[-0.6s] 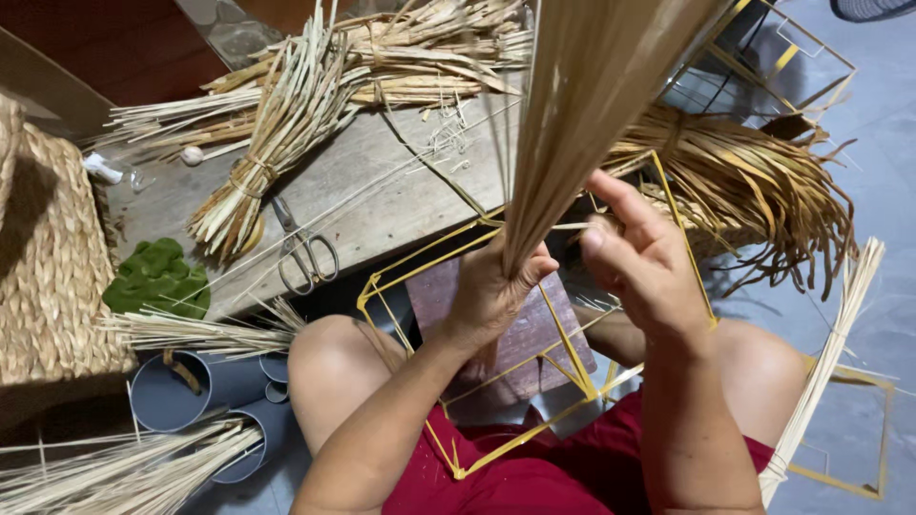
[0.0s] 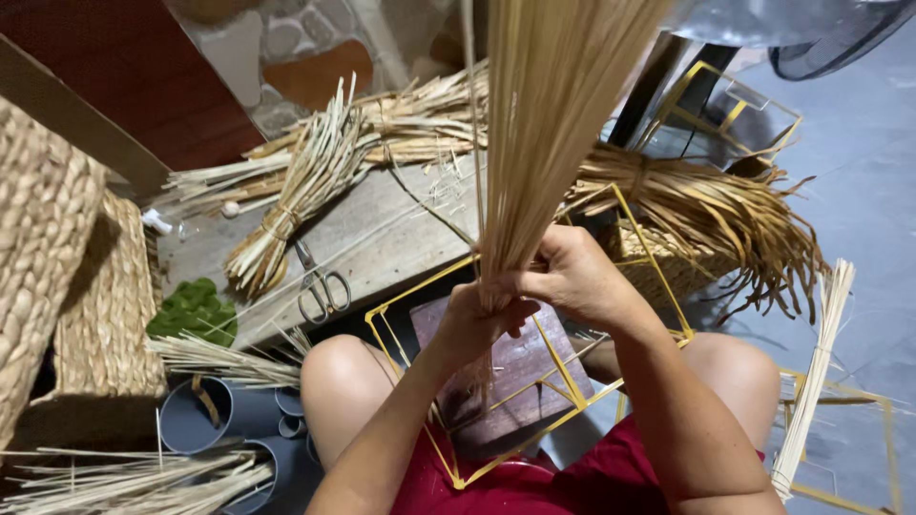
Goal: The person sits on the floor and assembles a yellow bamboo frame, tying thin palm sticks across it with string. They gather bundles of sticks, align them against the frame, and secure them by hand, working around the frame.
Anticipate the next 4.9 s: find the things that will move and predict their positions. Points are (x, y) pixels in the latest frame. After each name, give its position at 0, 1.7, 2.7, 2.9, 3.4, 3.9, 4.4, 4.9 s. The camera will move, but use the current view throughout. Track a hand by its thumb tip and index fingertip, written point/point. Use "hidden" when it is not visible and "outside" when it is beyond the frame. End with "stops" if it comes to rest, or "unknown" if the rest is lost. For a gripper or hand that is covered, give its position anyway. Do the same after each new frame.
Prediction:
bundle of thin pale palm sticks: (541, 143) (671, 359) (574, 367) (562, 379) (571, 382) (576, 381) (565, 401) (566, 396)
left hand: (535, 310)/(529, 303) (542, 427)/(511, 412) (462, 456)/(454, 446) (460, 451)/(449, 444) (492, 475)/(444, 454) (459, 471)/(456, 454) (456, 483)/(457, 466) (460, 481)/(464, 470)
right hand: (503, 280)/(496, 270) (794, 327)/(779, 316) (479, 452)/(477, 439) (489, 464)/(484, 459) (480, 440)/(474, 432) (471, 454)/(465, 459) (461, 473)/(467, 461) (464, 459)/(454, 433)

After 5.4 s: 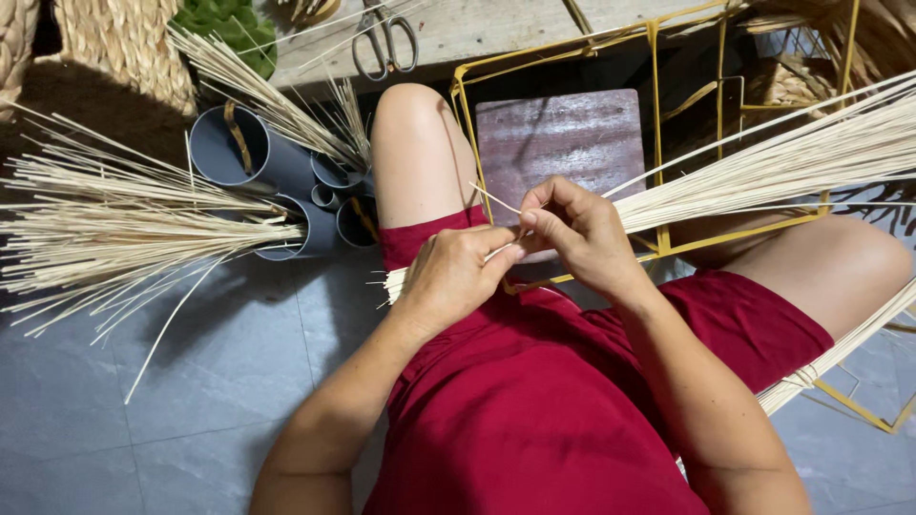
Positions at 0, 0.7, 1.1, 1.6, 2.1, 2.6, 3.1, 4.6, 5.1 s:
bundle of thin pale palm sticks: (694, 193) (709, 177) (696, 179) (698, 174) (701, 170) (701, 182) (696, 188) (673, 220) (605, 223)
left hand: (520, 250)/(512, 247) (508, 234)/(512, 226) (508, 234)/(513, 226) (514, 236)/(511, 230) (512, 232)/(498, 223) (511, 224)/(500, 217) (502, 212)/(490, 209) (475, 266)/(469, 241) (506, 271)/(482, 248)
right hand: (527, 215)/(526, 216) (515, 249)/(504, 226) (532, 233)/(526, 216) (520, 223)/(530, 213) (552, 192)/(548, 193) (536, 199)/(534, 198) (506, 232)/(514, 203) (504, 253)/(508, 252) (765, 272)/(776, 293)

